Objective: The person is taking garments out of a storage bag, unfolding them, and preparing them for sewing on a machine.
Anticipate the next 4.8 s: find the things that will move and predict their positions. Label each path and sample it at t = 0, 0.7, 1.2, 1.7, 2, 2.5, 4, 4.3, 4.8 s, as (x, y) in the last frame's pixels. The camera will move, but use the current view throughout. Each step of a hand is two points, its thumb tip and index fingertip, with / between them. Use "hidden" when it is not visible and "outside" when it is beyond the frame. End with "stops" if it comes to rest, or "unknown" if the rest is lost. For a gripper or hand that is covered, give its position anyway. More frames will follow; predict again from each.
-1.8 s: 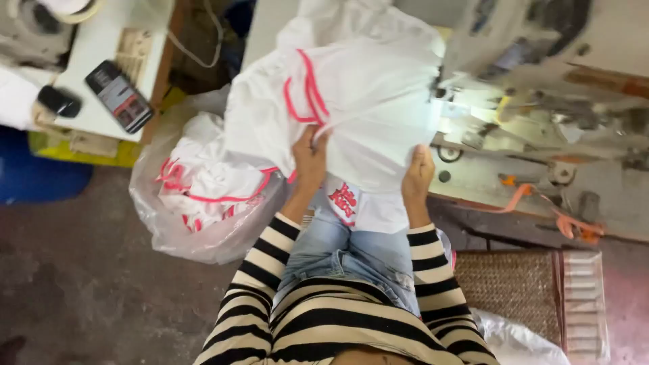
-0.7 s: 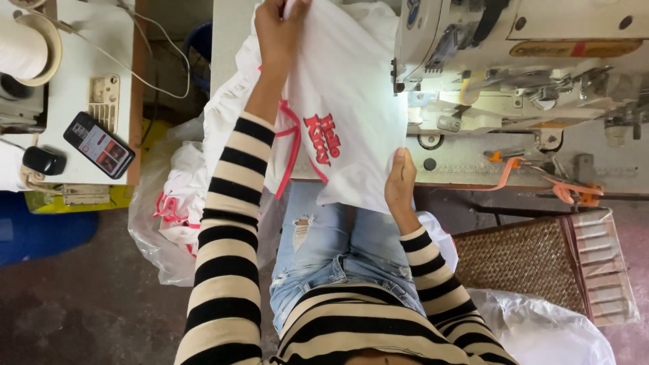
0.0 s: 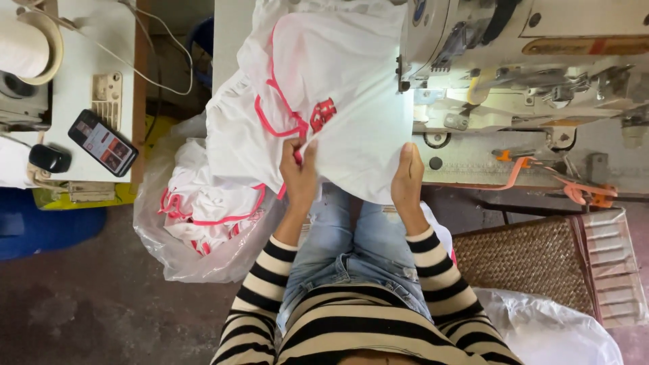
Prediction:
white Hello Kitty garment with pink trim: (347, 106) (349, 76) (337, 53) (296, 73) (281, 68) (282, 57) (309, 42) (309, 44) (307, 54)
left hand: (313, 142)/(306, 144) (314, 49)/(306, 55) (302, 2)/outside (294, 57)/(247, 25) (287, 93)/(250, 67) (289, 90)/(253, 56) (289, 81)/(269, 52) (289, 82)/(270, 53) (289, 92)/(268, 56)
right hand: (408, 147)/(395, 157) (402, 183)/(398, 201) (406, 126)/(394, 138) (373, 143)/(380, 137) (240, 131)/(238, 133) (271, 145)/(233, 131) outside (208, 46)/(126, 39) (303, 129)/(270, 129)

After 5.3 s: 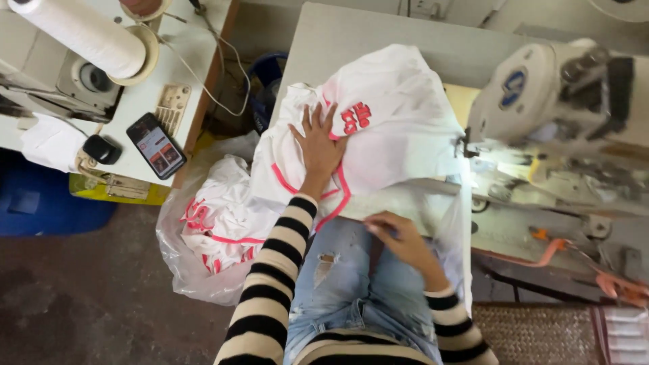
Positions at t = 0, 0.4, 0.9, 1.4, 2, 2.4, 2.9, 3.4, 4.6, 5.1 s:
white Hello Kitty garment with pink trim: (385, 120) (380, 113) (381, 118) (355, 93) stops
white Hello Kitty garment with pink trim: (453, 243) (453, 243) (563, 317) (418, 262) (416, 216) (406, 230) (409, 209) (402, 185) (406, 190) (398, 192)
left hand: (350, 134)/(336, 104) (350, 127)/(333, 101) (352, 131)/(332, 107) (410, 222)/(396, 205) (411, 165)/(410, 161) (417, 181)/(404, 178) (421, 139)/(406, 139) (440, 94)/(416, 95) (372, 179)/(369, 169) (389, 201)/(377, 196)
right hand: (369, 227)/(364, 220) (474, 261)/(470, 265) (638, 364)/(643, 356) (426, 271)/(421, 253) (468, 225)/(459, 222) (439, 269)/(431, 259) (445, 232)/(440, 248) (447, 212)/(442, 229) (441, 197)/(445, 191) unknown

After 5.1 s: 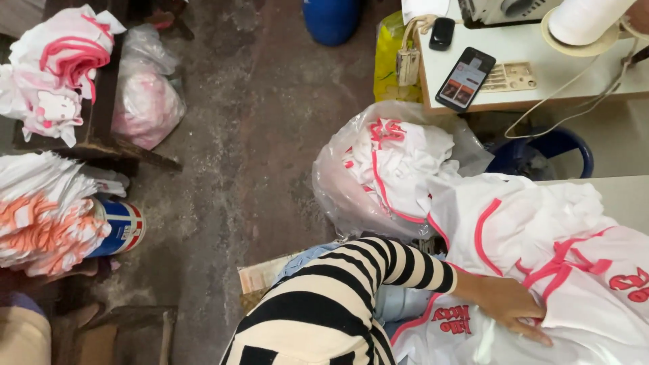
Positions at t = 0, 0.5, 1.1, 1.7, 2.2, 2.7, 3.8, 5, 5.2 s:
white Hello Kitty garment with pink trim: (527, 340) (544, 343) (558, 353) outside outside outside outside outside outside
left hand: (539, 342)/(522, 320) (552, 327)/(552, 313) (531, 309)/(521, 293) (626, 302)/(606, 291) outside (522, 342)/(552, 311) outside (554, 364)/outside outside

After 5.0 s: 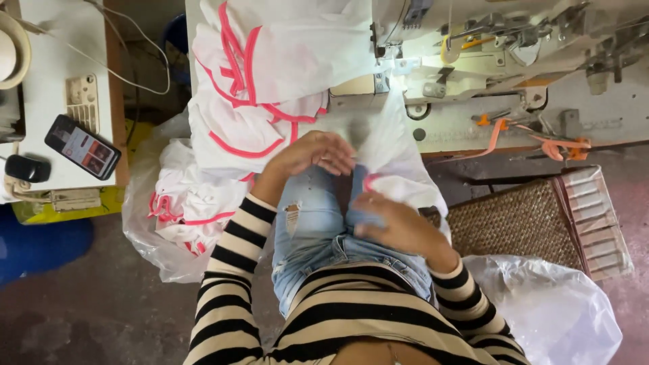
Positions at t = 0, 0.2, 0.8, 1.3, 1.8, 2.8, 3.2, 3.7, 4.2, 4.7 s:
white Hello Kitty garment with pink trim: (398, 167) (389, 170) (351, 139) (359, 167) (354, 137) (351, 111) (349, 120) (346, 105) (338, 85) (338, 94)
left hand: (336, 128)/(349, 150) (371, 149)/(358, 146) (316, 104)/(306, 103) (336, 103)/(321, 103) (327, 62)/(311, 68) (326, 30)/(295, 5) (309, 101)/(304, 106) (310, 40)/(300, 60) (331, 123)/(299, 105) (294, 106)/(288, 110)
right hand: (365, 228)/(359, 202) (412, 141)/(416, 130) (399, 128)/(394, 130) (402, 194)/(392, 192) (391, 161)/(394, 179) (385, 127)/(379, 135) (389, 130)/(379, 137) (390, 144)/(391, 163) (387, 108)/(380, 121) (390, 194)/(383, 200)

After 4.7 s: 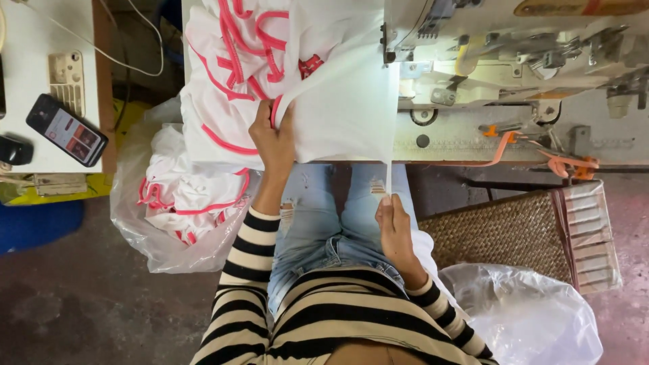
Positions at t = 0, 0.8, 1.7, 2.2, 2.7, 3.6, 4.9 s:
white Hello Kitty garment with pink trim: (243, 46) hidden (173, 171) (172, 186) stops
white Hello Kitty garment with pink trim: (340, 91) (320, 44) (287, 115) stops
white Hello Kitty garment with pink trim: hidden hidden (410, 178) (410, 178) (410, 178) (382, 180) (349, 133)
white garment with pink trim: (218, 124) (218, 124) (198, 210) (208, 217) (208, 217) hidden hidden
left hand: (292, 103)/(285, 107) outside (164, 216)/(126, 214) (71, 113)/(36, 106) (74, 103)/(48, 102) (358, 116)/(328, 100) (323, 73)/(320, 68)
right hand: (387, 199)/(379, 204) (401, 111)/(381, 123) unknown

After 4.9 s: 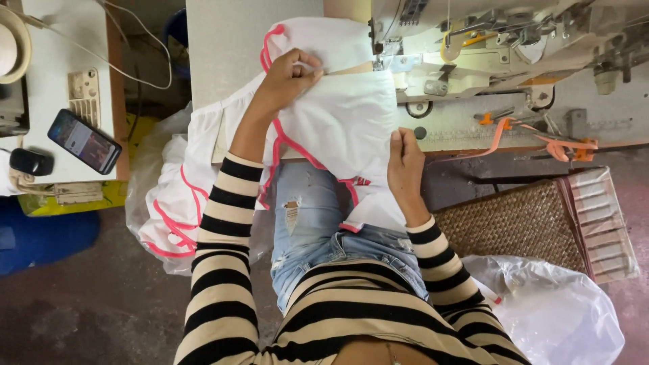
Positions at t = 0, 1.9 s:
white Hello Kitty garment with pink trim: (350, 132) (352, 108)
right hand: (396, 134)/(391, 144) (386, 112)/(386, 131)

